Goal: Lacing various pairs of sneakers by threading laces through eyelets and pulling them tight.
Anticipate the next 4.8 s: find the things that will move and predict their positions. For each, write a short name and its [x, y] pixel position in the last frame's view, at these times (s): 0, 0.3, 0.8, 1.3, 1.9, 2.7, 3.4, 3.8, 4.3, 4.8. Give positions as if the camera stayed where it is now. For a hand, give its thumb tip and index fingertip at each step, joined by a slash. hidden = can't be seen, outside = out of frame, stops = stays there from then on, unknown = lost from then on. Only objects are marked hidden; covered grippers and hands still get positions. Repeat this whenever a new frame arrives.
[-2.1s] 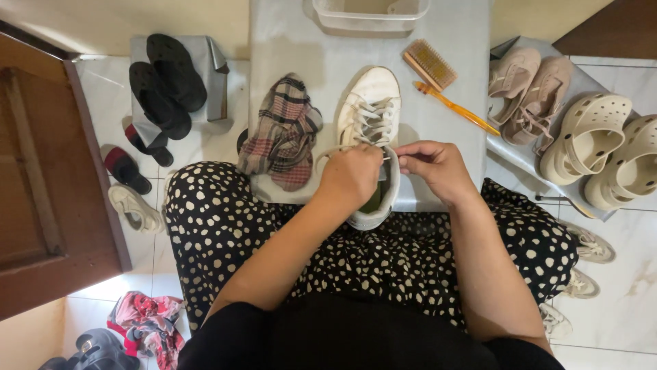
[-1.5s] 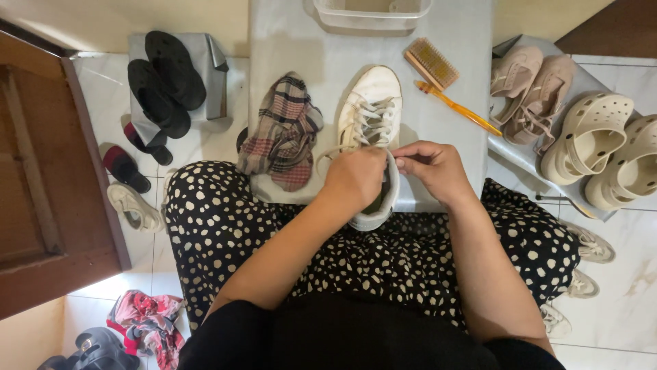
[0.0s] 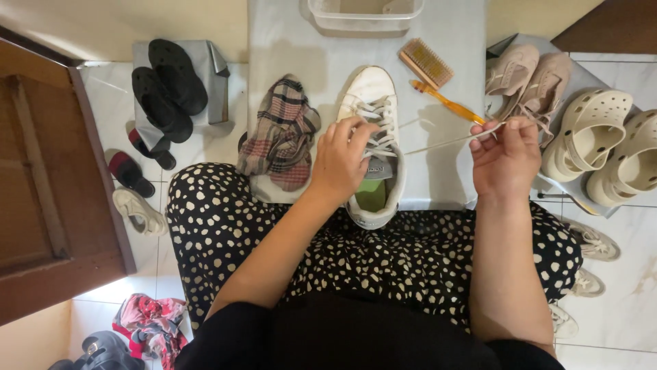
white sneaker with green insole: [371, 147] [370, 147] [372, 145] [366, 150] [368, 151] [365, 161] stops
off-white shoelace: [382, 137] [379, 135] [373, 129] [373, 129] [370, 133] [368, 148] [372, 142] [371, 142] [373, 139] [372, 150]
left hand: [363, 158]/[376, 125] [358, 156]/[365, 130] [366, 186]/[366, 163] [367, 164]/[364, 159] [369, 184]/[354, 147] [327, 168]/[320, 178] [384, 164]/[383, 166] [377, 152]/[373, 145] [373, 157]/[378, 157] [364, 155]/[362, 156]
right hand: [520, 122]/[516, 124] [508, 121]/[507, 122] [403, 146]/[429, 110] [364, 184]/[384, 132] [378, 173]/[387, 151] [412, 170]/[420, 183] [387, 147]/[375, 137] [381, 149]/[392, 115] [385, 147]/[378, 129] [386, 158]/[384, 151]

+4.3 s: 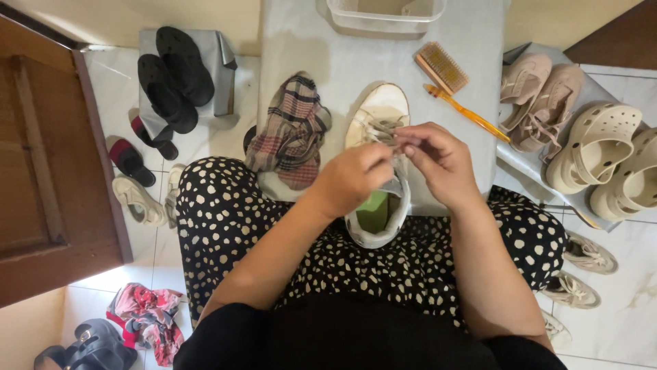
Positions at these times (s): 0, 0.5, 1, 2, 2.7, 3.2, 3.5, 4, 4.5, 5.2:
off-white shoelace: [389, 144] [387, 155] [381, 165] [389, 148] [389, 157] [386, 156] [385, 162] [388, 157] [386, 149] [387, 160]
left hand: [386, 161]/[392, 163] [379, 160]/[376, 161] [348, 172]/[344, 171] [396, 165]/[395, 158] [389, 162]/[383, 157] [386, 161]/[379, 158] [387, 167]/[379, 162] [386, 180]/[380, 175] [390, 166]/[386, 170] [383, 160]/[379, 154]
right hand: [400, 153]/[394, 134] [400, 163]/[397, 156] [418, 165]/[417, 161] [394, 162]/[400, 152] [395, 166]/[393, 159] [392, 165]/[396, 158] [394, 177]/[395, 170] [388, 181]/[391, 160] [390, 180]/[387, 163] [395, 168]/[395, 160]

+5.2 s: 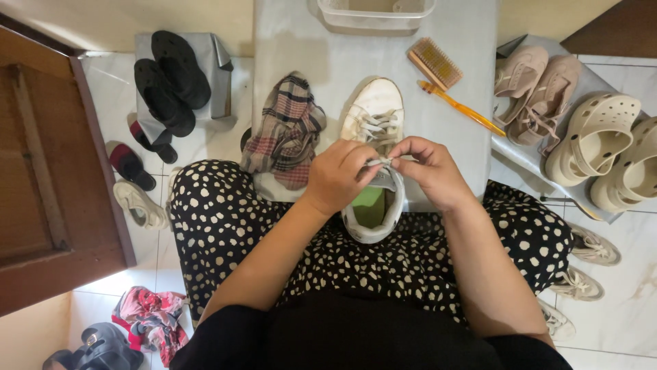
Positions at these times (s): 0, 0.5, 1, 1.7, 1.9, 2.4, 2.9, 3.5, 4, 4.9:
white sneaker with green insole: [373, 160] [373, 161] [372, 160] [373, 160] [375, 159] [371, 157] [375, 162] [369, 159] [417, 143] [435, 155]
left hand: [378, 160]/[373, 153] [365, 170]/[359, 168] [363, 176]/[356, 176] [352, 177]/[342, 174] [362, 190]/[346, 142] [341, 186]/[349, 154] [368, 179]/[365, 181] [373, 176]/[367, 175] [403, 201]/[401, 205] [311, 105]/[340, 80]
right hand: [391, 166]/[391, 158] [393, 165]/[396, 157] [396, 165]/[397, 158] [402, 157]/[403, 148] [392, 183]/[408, 117] [395, 198]/[392, 128] [380, 208]/[389, 127] [370, 212]/[365, 201] [444, 180]/[398, 170] [501, 240]/[466, 206]

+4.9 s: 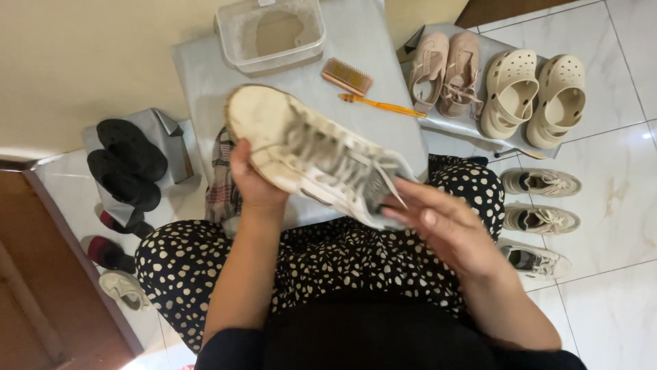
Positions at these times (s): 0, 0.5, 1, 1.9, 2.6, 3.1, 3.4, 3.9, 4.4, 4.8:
white sneaker with green insole: [313, 156] [358, 142] [592, 142] [557, 272] [551, 256] [565, 257] stops
white sneaker with green insole: [534, 262] [534, 262] [534, 262] [534, 262] [534, 262] [588, 241] [601, 289] [501, 323] [481, 317] [478, 314]
left hand: [241, 143]/[262, 113] [250, 116]/[285, 89] [395, 142]/[385, 100] [535, 203]/[569, 152] [534, 222]/[569, 182] [538, 231]/[567, 192] [536, 234]/[563, 196] [540, 233]/[564, 192] [542, 236]/[554, 199] [542, 237]/[548, 202]
right hand: [428, 207]/[395, 187] [411, 226]/[425, 206] [539, 226]/[569, 202] [498, 289]/[507, 296] [471, 261]/[477, 266] [498, 264]/[497, 267] [536, 306]/[537, 308] [456, 318]/[453, 315] [456, 310]/[470, 315] [485, 316]/[503, 327]

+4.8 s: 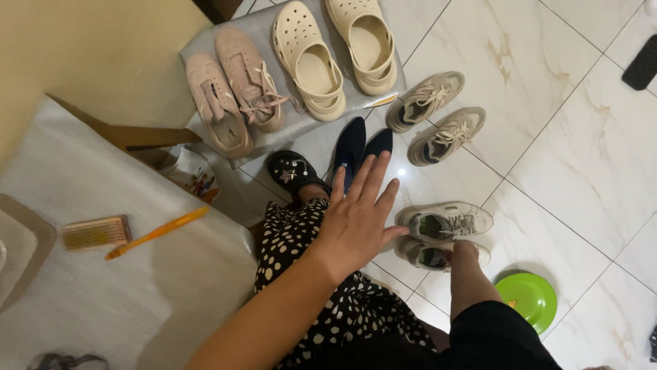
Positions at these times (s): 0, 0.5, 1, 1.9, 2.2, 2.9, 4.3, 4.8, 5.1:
white sneaker with green insole: [446, 222] [446, 222] [452, 210] [481, 189] stops
white sneaker with green insole: [443, 256] [444, 255] [454, 244] [467, 215] [461, 216] hidden hidden hidden hidden
pink sneaker: [249, 79] [249, 79] [249, 79] [249, 79] [249, 79] [306, 65] [186, 246] [133, 334] [133, 334]
left hand: [407, 230]/[393, 183] [405, 233]/[391, 185] [402, 231]/[387, 186] [400, 229]/[384, 187] [404, 230]/[390, 185] [316, 221]/[289, 178] [200, 277]/[164, 261] [198, 297]/[160, 282] [226, 302]/[194, 274]
right hand: [456, 241]/[477, 237] [439, 236]/[444, 248] [439, 224]/[444, 223] [433, 212]/[453, 206] [440, 193]/[455, 190] [319, 109]/[319, 100] [253, 277]/[228, 250] [315, 150]/[311, 142] [308, 142]/[306, 127]

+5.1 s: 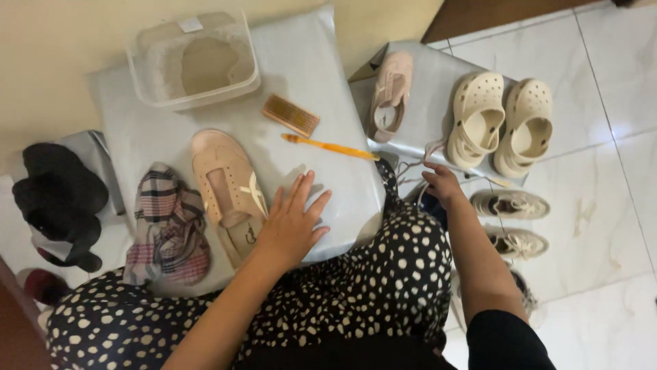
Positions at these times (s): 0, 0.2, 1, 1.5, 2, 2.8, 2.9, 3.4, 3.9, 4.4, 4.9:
pink shoelace: [421, 164] [425, 171] [316, 180] [122, 186] [141, 206] [91, 163] [90, 157] [140, 169] [174, 166] [162, 170] [155, 174]
left hand: [324, 229]/[328, 192] [324, 237]/[327, 198] [316, 230]/[308, 181] [170, 193]/[186, 191] [152, 188]/[134, 163] [45, 201]/[63, 209] [21, 199]/[39, 203] [147, 190]/[141, 192] [204, 207]/[210, 195] [212, 207]/[208, 201] [204, 201]/[207, 197]
right hand: [424, 173]/[427, 163] [427, 169]/[431, 161] [369, 181]/[364, 170] [230, 153]/[233, 142] [254, 196]/[248, 190] [354, 75]/[355, 73] [365, 75]/[363, 72] [226, 193]/[218, 173] [208, 204]/[203, 192] [211, 200]/[197, 180] [246, 194]/[248, 191]

